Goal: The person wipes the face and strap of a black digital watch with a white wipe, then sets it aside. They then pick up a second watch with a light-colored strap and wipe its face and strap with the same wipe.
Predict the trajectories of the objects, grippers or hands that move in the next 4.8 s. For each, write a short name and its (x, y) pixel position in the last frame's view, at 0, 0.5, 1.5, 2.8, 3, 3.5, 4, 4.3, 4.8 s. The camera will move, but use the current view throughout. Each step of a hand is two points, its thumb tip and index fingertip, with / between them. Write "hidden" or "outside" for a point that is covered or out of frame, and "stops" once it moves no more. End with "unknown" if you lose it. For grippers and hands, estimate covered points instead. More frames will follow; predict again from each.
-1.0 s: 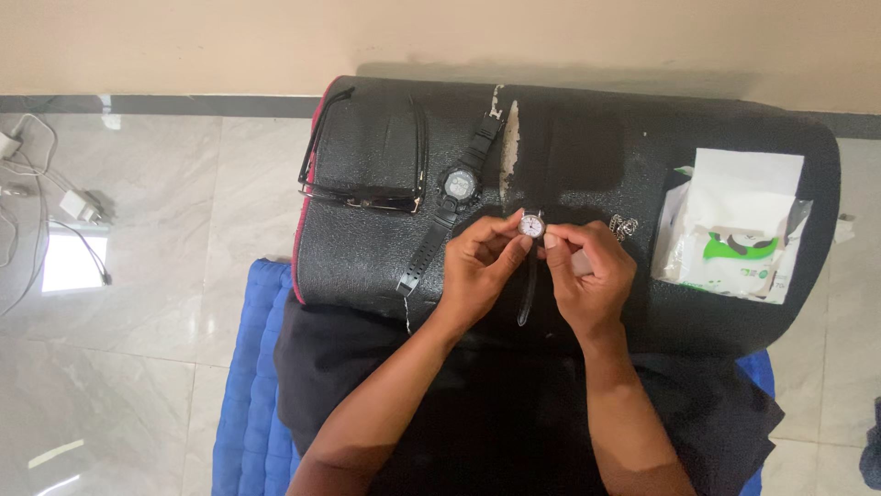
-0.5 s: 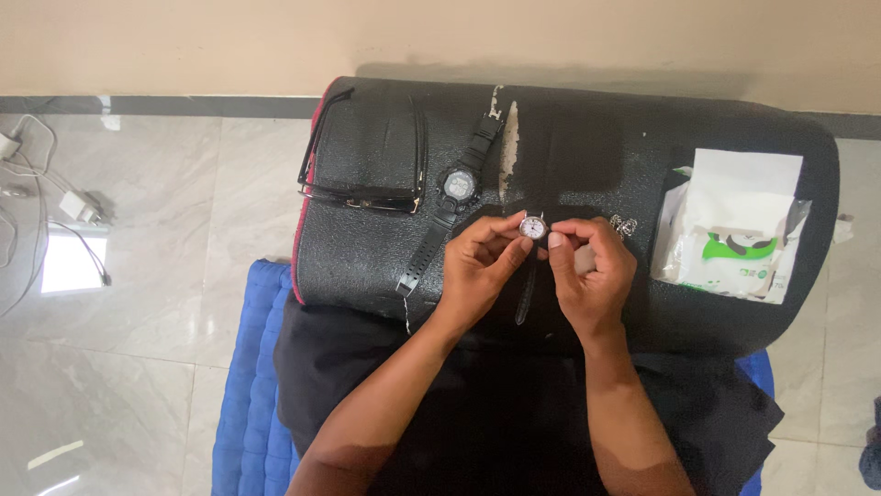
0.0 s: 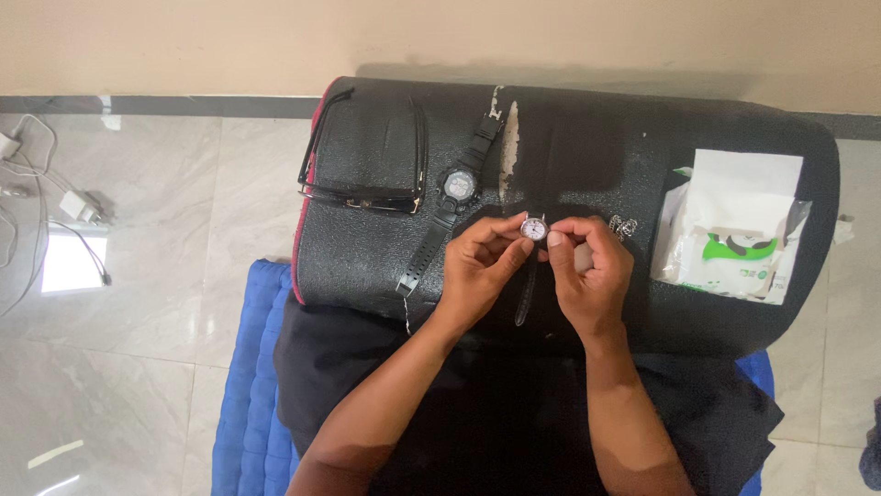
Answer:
small white wipe: (582, 258) (581, 256) (577, 266) (545, 232) (563, 223) (571, 219) (545, 228) stops
left hand: (527, 247)/(528, 217) (527, 246)/(528, 217) (525, 243)/(526, 224) (533, 248)/(535, 216) (532, 250)/(535, 217) (529, 247)/(534, 215) (537, 248)/(535, 207) (514, 230)/(531, 206) (525, 239)/(538, 218)
right hand: (551, 232)/(550, 231) (551, 230)/(552, 231) (546, 236)/(544, 226) (534, 236)/(544, 231) (552, 224)/(561, 220) (567, 222)/(573, 213) (542, 234)/(546, 224) (555, 227)/(559, 219) (546, 231)/(551, 222)

